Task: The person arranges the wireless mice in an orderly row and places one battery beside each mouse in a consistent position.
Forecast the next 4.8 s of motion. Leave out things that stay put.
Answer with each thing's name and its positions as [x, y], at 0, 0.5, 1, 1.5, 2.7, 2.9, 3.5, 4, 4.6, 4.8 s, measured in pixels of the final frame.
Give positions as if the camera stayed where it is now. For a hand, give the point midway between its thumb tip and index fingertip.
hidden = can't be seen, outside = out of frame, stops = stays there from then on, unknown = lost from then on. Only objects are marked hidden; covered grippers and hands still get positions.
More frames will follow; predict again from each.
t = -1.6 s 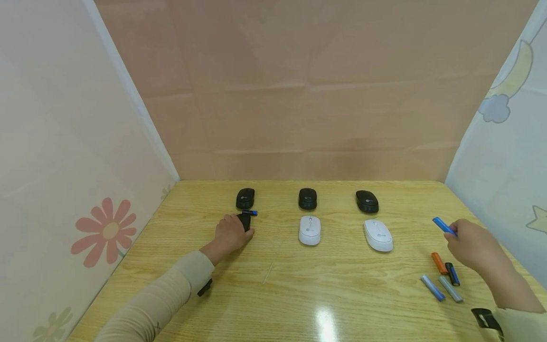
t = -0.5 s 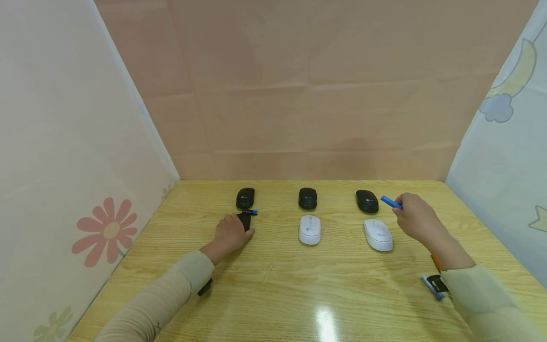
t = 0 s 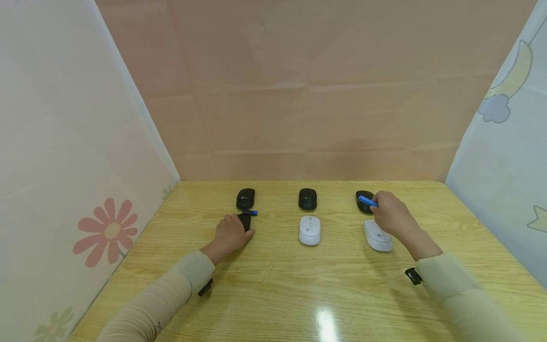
blue battery: [368, 201] [349, 203] [340, 205] [331, 205] [318, 210] [316, 213] stops
right hand: [378, 207] [360, 209] [350, 210] [342, 209] [330, 212] [329, 214] stops

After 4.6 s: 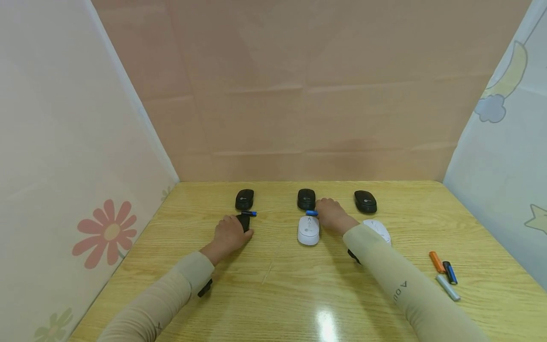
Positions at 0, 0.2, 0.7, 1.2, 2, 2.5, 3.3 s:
right hand: [324, 215] [325, 215] [324, 215] [324, 213] [325, 211] [334, 207] [369, 205]

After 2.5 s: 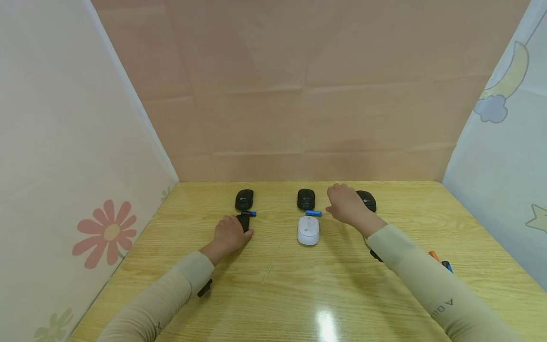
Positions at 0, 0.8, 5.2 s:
right hand: [335, 207] [370, 205] unknown

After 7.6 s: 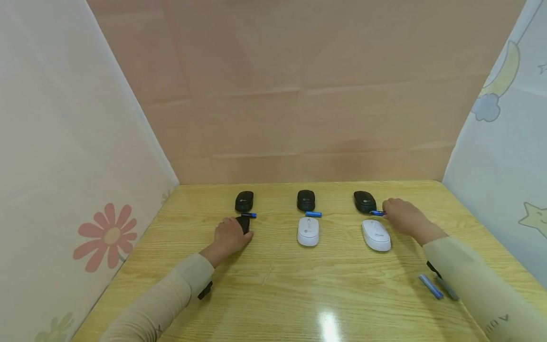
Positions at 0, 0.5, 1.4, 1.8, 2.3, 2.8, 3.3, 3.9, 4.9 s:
right hand: [393, 217] [388, 221] [387, 220] [386, 220] [388, 220] [388, 220] [389, 220] [401, 214] [433, 224]

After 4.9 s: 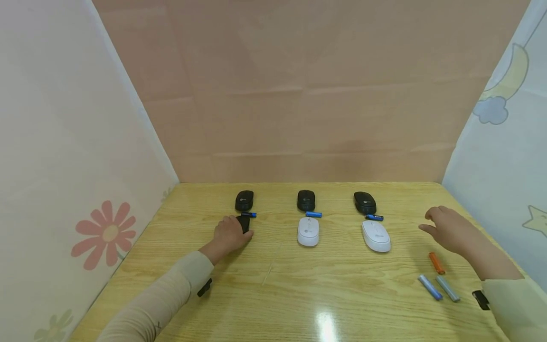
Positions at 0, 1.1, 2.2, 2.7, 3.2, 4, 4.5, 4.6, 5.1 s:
orange battery: [437, 263] [437, 263] hidden hidden [433, 251] [410, 229] [382, 224] [376, 224] [348, 227]
right hand: [433, 227] [450, 253] unknown

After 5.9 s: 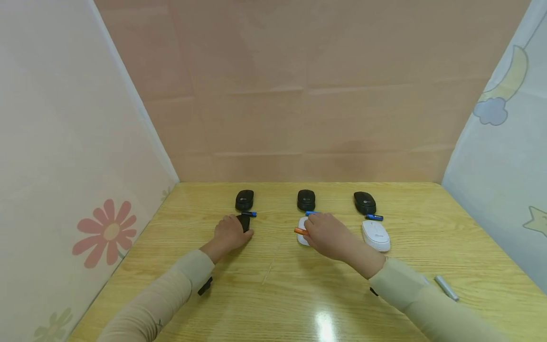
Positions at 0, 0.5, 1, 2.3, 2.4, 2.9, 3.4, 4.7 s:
orange battery: [302, 232] [278, 237] [256, 247] [240, 260] stops
right hand: [313, 239] [288, 242] [266, 250] [249, 260] stops

